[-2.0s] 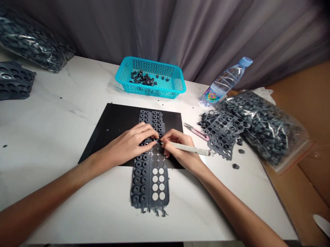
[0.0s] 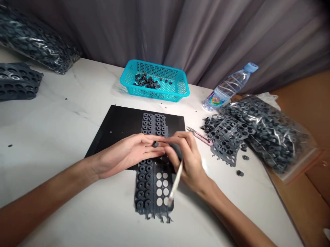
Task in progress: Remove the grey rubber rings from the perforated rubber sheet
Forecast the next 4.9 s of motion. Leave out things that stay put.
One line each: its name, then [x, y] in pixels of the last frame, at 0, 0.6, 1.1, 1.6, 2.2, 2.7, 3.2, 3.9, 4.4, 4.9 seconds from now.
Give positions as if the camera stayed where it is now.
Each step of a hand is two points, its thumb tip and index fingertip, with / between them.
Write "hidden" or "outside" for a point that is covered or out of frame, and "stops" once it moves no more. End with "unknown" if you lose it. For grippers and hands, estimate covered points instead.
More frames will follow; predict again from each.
white craft knife: [176, 180] [185, 162] [215, 127] [215, 128] [204, 135] [190, 143] [188, 149] [198, 145] [194, 146] [193, 146]
left hand: [153, 140]/[171, 142] [157, 150]/[161, 139] [153, 150]/[153, 152] [162, 154]/[162, 149] [164, 156]/[166, 152] [162, 140]/[162, 137] [154, 83]/[158, 77] [162, 145]/[167, 135] [162, 149]/[166, 139] [162, 148]/[167, 138]
right hand: [168, 147]/[164, 141] [175, 137]/[174, 138] [218, 122]/[216, 124] [216, 119]/[218, 118] [204, 123]/[204, 123] [190, 128]/[190, 131] [187, 129]/[182, 135] [172, 137]/[174, 138] [171, 142]/[171, 142] [172, 142]/[171, 142]

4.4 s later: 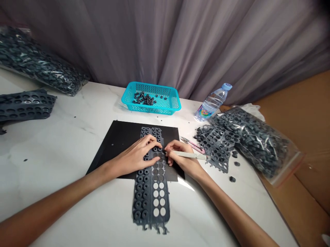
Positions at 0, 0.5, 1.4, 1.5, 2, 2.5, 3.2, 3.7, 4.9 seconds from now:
grey perforated rubber sheet: [152, 174] [151, 174] [152, 174] [156, 165] stops
white craft knife: [187, 154] [186, 155] [185, 158] [186, 158] [193, 156] [187, 158] stops
left hand: [159, 158]/[162, 149] [159, 158]/[162, 148] [160, 145]/[161, 147] [159, 141]/[159, 143] [160, 152]/[162, 149] [160, 151]/[162, 148] [161, 151]/[162, 148] [161, 150]/[162, 149] [158, 149]/[161, 150]

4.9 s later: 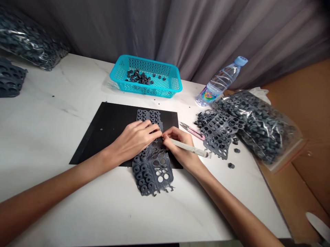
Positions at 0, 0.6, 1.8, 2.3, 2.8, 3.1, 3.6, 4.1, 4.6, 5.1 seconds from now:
grey perforated rubber sheet: [152, 153] [162, 153] [162, 156] [163, 152] [160, 156] [161, 156] [158, 158] stops
white craft knife: [186, 146] [202, 142] [177, 151] [184, 136] [178, 136] [178, 135] [191, 143] [187, 146] [186, 146] [188, 148]
right hand: [165, 138]/[164, 140] [177, 129]/[176, 130] [171, 156]/[172, 151] [168, 140]/[170, 140] [164, 137]/[167, 142] [167, 134]/[169, 140] [170, 131]/[169, 139] [164, 136]/[165, 139] [164, 138]/[165, 140] [166, 137]/[167, 140]

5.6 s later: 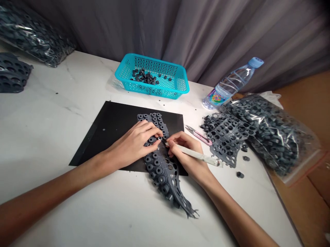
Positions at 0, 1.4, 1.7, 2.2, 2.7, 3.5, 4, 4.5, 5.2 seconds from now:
grey perforated rubber sheet: [162, 163] [161, 154] [161, 154] [163, 158] stops
white craft knife: [192, 153] [182, 156] [207, 159] [197, 140] [192, 140] [191, 142] [189, 145] [199, 142] [193, 142]
left hand: [159, 139]/[160, 138] [155, 170]/[156, 157] [159, 176]/[161, 151] [168, 159]/[165, 142] [163, 131]/[165, 130] [164, 132]/[164, 130] [164, 126]/[162, 127] [165, 130]/[165, 130] [164, 131]/[166, 132]
right hand: [169, 143]/[169, 145] [174, 138]/[178, 151] [195, 131]/[181, 140] [171, 131]/[174, 133] [171, 133]/[172, 134] [171, 136]/[171, 136] [169, 136]/[170, 138] [174, 132]/[175, 134] [172, 134]/[172, 136]

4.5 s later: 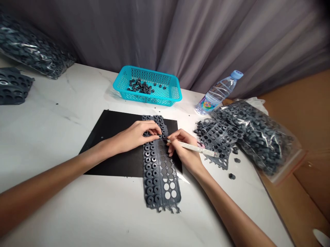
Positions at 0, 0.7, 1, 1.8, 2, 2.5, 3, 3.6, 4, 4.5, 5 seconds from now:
white craft knife: [192, 147] [187, 147] [188, 148] [185, 150] [184, 152] [187, 148] [197, 147] [194, 147] [194, 147] [195, 152] [169, 165]
grey rubber ring: [160, 137] [160, 137] [160, 137] [159, 131] [158, 129] [157, 126] [158, 134] [163, 143] [164, 145] stops
left hand: [160, 136]/[161, 136] [159, 137]/[162, 138] [160, 137]/[162, 137] [158, 138]/[158, 141] [158, 140]/[157, 144] [158, 124]/[157, 124] [158, 134]/[163, 132] [161, 147]/[169, 140] [163, 148]/[170, 142] [162, 147]/[170, 145] [163, 148]/[166, 140]
right hand: [169, 138]/[170, 139] [167, 140]/[167, 141] [166, 140]/[167, 141] [165, 142]/[166, 143] [164, 143]/[166, 145] [167, 141]/[167, 141] [174, 132]/[173, 134] [172, 132]/[172, 135] [172, 132]/[172, 136] [172, 132]/[173, 140] [170, 145]/[163, 141]

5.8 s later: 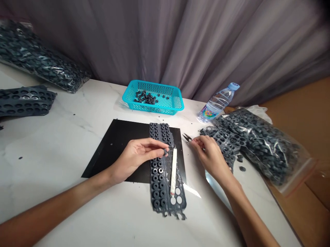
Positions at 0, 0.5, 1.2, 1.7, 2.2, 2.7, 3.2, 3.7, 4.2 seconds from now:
pink thread snips: [193, 142] [184, 142] [174, 146] stops
grey rubber ring: [166, 152] [163, 147] [164, 145] [164, 145] [164, 146] [165, 147] stops
left hand: [166, 153]/[168, 147] [165, 148]/[165, 144] [162, 144]/[164, 144] [162, 144]/[167, 141] [163, 146]/[166, 141] [164, 147]/[165, 143] stops
right hand: [192, 141]/[194, 146] [186, 145]/[179, 146] [181, 155]/[173, 143] [181, 155]/[173, 140] [181, 158]/[176, 137] [180, 156]/[177, 138] stops

